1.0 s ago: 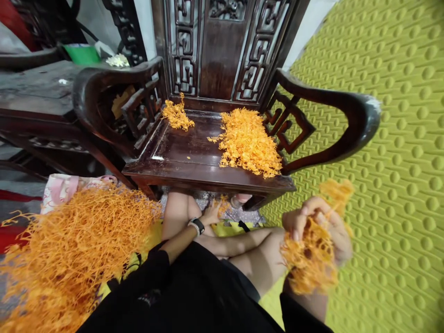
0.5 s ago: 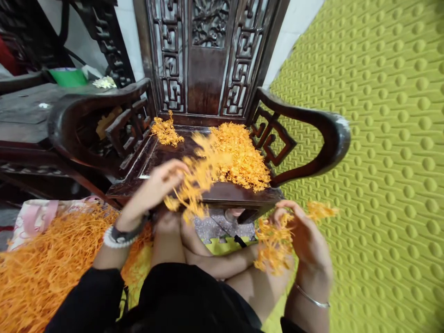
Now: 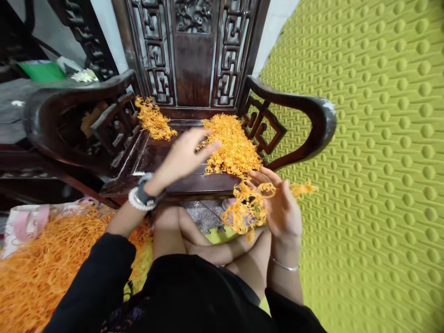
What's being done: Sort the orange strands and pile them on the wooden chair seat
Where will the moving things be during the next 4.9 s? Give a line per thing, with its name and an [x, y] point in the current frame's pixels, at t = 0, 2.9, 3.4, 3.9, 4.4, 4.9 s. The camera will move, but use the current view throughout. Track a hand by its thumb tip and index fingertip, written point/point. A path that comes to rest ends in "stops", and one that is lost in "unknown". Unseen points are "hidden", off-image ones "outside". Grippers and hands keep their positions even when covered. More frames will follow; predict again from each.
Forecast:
branching orange strand bunch: [250, 207] [233, 242] [224, 255] [240, 252] [244, 251] [243, 255]
right hand: [285, 178]/[262, 169] [244, 216]/[235, 229] [219, 244]/[229, 257] [228, 229]/[229, 241] [236, 233]/[239, 240] [234, 234]/[237, 240]

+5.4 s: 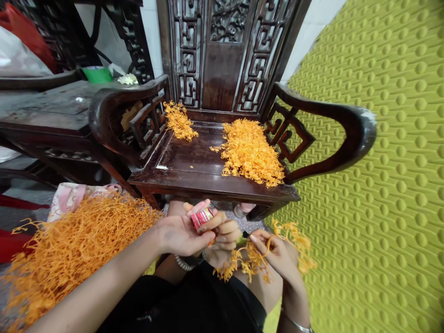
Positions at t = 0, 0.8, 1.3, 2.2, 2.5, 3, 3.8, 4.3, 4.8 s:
branching orange strand bunch: [255, 259] [255, 256] [254, 253] [251, 240] [268, 220] [277, 252] [251, 216] [253, 244] [260, 254]
right hand: [249, 236]/[250, 245] [249, 234]/[251, 242] [247, 231]/[249, 240] [245, 215]/[247, 225] [248, 207]/[256, 209] [283, 231]/[288, 239] [430, 254]/[388, 245] [262, 240]/[257, 238] [296, 267]/[303, 283]

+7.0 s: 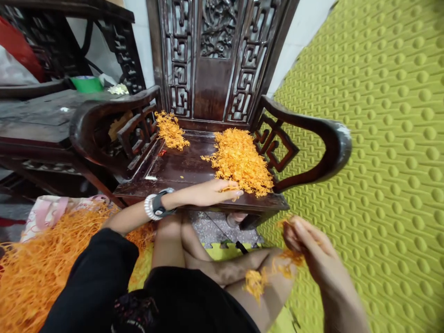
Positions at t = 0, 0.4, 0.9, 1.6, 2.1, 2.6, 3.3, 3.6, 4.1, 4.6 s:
branching orange strand bunch: [274, 268] [260, 242] [249, 287] [270, 275] [267, 262] [204, 265] [210, 216] [223, 224] [220, 232] [219, 265]
left hand: [242, 198]/[232, 206] [267, 245]/[261, 239] [257, 264]/[242, 272] [249, 157]/[247, 160] [267, 168]/[268, 166] [149, 226]/[155, 238] [192, 230]/[191, 209] [220, 227]/[218, 224] [205, 217]/[204, 219] [214, 241]/[203, 256]
right hand: [286, 221]/[285, 234] [263, 227]/[266, 223] [265, 250]/[286, 274] [312, 217]/[303, 230] [278, 216]/[265, 225] [190, 233]/[194, 247] [222, 202]/[220, 186] [238, 211]/[235, 190] [233, 237]/[239, 241] [231, 253]/[229, 249]

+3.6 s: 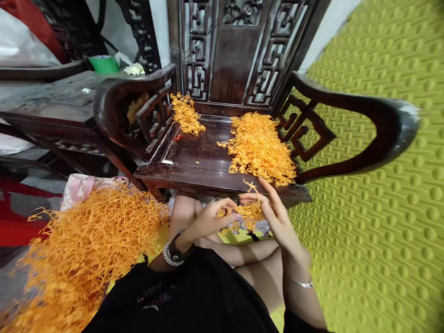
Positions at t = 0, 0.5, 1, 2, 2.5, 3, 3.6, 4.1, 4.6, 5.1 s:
branching orange strand bunch: [244, 212] [241, 220] [239, 251] [232, 256] [240, 260] [209, 258] [209, 258] [211, 262] [194, 253] [200, 255]
left hand: [240, 214]/[237, 211] [226, 203]/[224, 205] [235, 227]/[222, 240] [223, 222]/[226, 227] [231, 244]/[215, 259] [208, 224]/[192, 238] [211, 213]/[198, 227] [216, 222]/[200, 231] [197, 219]/[182, 230] [212, 226]/[194, 237]
right hand: [262, 200]/[259, 178] [254, 225]/[260, 230] [253, 240]/[249, 236] [260, 206]/[260, 216] unknown

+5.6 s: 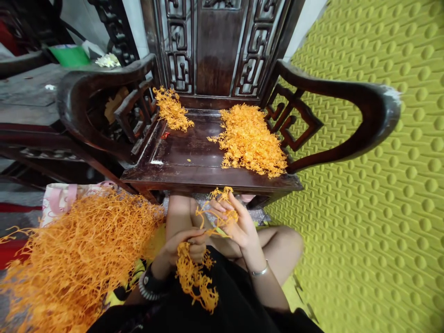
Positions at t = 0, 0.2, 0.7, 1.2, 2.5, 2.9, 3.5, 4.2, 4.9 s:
branching orange strand bunch: [198, 259] [198, 261] [198, 263] [202, 268] [183, 231] [202, 208] [221, 214] [209, 207] [212, 205]
left hand: [204, 232]/[188, 243] [205, 232]/[188, 244] [203, 232]/[187, 244] [209, 235]/[197, 248] [177, 214]/[171, 222] [190, 191]/[189, 201] [212, 191]/[213, 200] [177, 183]/[180, 205] [208, 190]/[211, 193]
right hand: [229, 192]/[232, 210] [232, 193]/[229, 205] [229, 204]/[232, 196] [247, 193]/[247, 205] [259, 128]/[275, 133] unknown

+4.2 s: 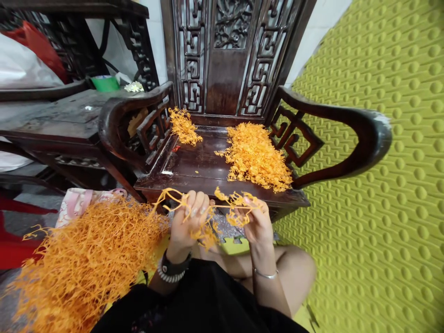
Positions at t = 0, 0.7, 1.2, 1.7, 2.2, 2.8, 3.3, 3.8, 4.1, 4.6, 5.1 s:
branching orange strand bunch: [215, 215] [218, 214] [219, 216] [243, 238] [250, 235] [253, 252] [245, 258] [213, 218] [202, 198] [205, 198] [186, 193]
left hand: [187, 190]/[189, 211] [214, 200]/[217, 203] [209, 210]/[211, 213] [221, 209]/[212, 242] [224, 220]/[208, 243] [224, 226]/[204, 246] [223, 227]/[201, 245] [189, 197]/[185, 222] [186, 192]/[184, 213] [201, 195]/[193, 212] [171, 192]/[174, 204]
right hand: [246, 197]/[249, 213] [253, 191]/[229, 185] [243, 192]/[237, 204] [337, 224]/[299, 224] [390, 234]/[330, 223] outside/[393, 267] unknown

